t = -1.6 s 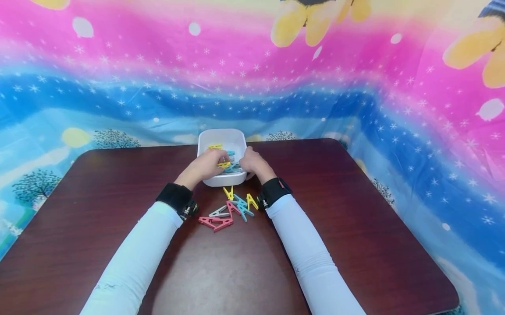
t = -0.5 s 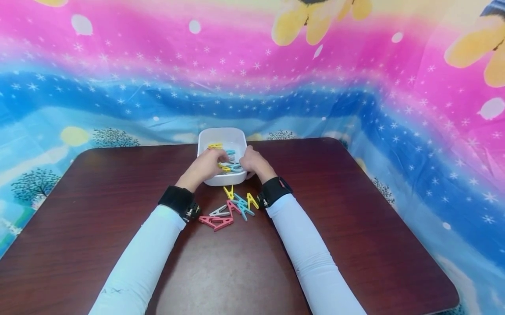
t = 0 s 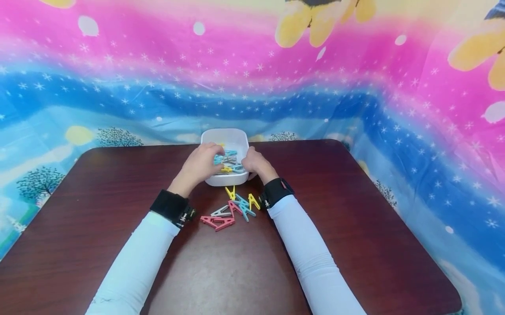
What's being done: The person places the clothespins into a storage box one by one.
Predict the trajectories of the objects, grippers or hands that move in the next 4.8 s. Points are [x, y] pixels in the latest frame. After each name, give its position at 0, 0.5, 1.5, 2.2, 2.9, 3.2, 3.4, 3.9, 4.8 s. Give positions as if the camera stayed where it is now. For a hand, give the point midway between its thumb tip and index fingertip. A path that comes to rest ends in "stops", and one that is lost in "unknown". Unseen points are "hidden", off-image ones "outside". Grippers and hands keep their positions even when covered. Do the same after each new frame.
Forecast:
red clothespin: [211, 220] [211, 220] [212, 221] [215, 221] [211, 217] [213, 211] [214, 208] hidden hidden
left hand: [225, 161] [209, 174] [213, 219] [216, 221] [207, 217] [212, 207] [214, 211] [219, 213] [217, 214]

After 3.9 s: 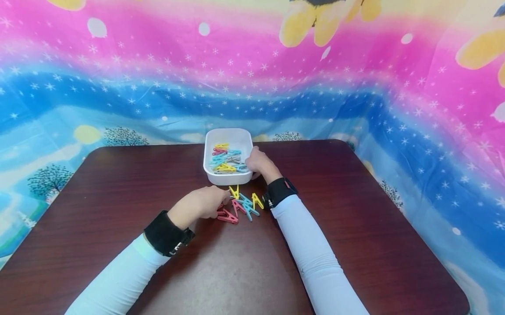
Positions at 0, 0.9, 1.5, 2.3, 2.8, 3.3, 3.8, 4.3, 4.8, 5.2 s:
red clothespin: hidden hidden [220, 186] [218, 145] [221, 151] stops
left hand: [223, 212] [221, 213] [225, 190] [222, 146] [224, 149] [210, 145] [211, 155] stops
right hand: [253, 155] [252, 155] [252, 155] [253, 156] [253, 155] [253, 155] [253, 156] [253, 155] [252, 155] [261, 169]

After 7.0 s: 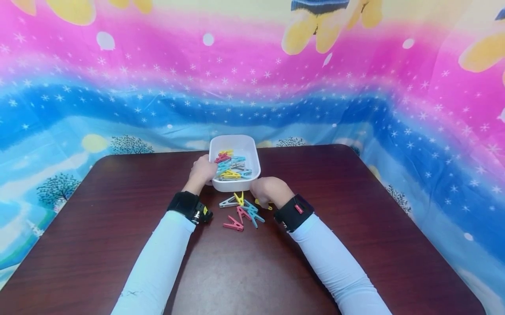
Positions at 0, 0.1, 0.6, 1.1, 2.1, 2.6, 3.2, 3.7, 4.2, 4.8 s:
yellow clothespin: [264, 205] [264, 205] [264, 199] [258, 200] [236, 147] [234, 146] [233, 150] [233, 154] [238, 154] [238, 154]
right hand: [266, 206] [266, 206] [264, 201] [256, 202] [236, 149] [237, 146] [243, 154] [241, 152] [239, 144] [248, 163]

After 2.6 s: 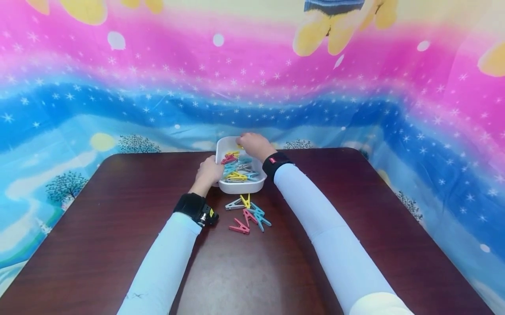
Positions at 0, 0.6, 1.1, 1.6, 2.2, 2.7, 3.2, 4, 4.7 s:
blue clothespin: [262, 221] [262, 221] [262, 221] [262, 221] [262, 221] [262, 221] [261, 219] [257, 214] [253, 209]
right hand: [244, 147] [250, 156] [248, 153] [246, 145] [257, 166] [260, 210] [268, 221] [265, 220] [256, 216]

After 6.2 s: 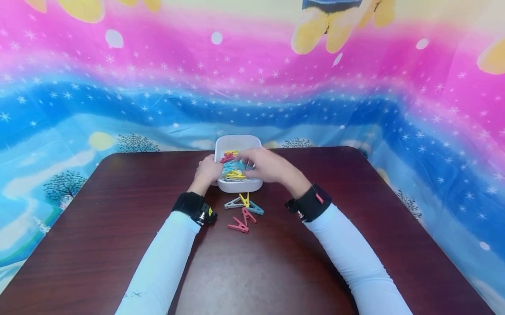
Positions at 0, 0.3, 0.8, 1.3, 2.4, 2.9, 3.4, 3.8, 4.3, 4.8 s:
blue clothespin: [239, 164] [246, 143] hidden hidden [248, 161] stops
right hand: [241, 168] [247, 146] [248, 149] [247, 153] [246, 149] [253, 169] [255, 203] [255, 208] stops

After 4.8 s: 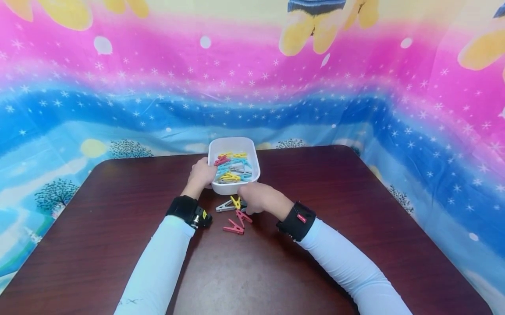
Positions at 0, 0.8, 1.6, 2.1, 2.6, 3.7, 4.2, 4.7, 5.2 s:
blue clothespin: [245, 205] [243, 203] [243, 202] [243, 203] [243, 201] [241, 148] [236, 153] [234, 159] [236, 160]
right hand: [246, 209] [244, 208] [246, 210] [245, 211] [242, 209] [240, 152] [240, 156] stops

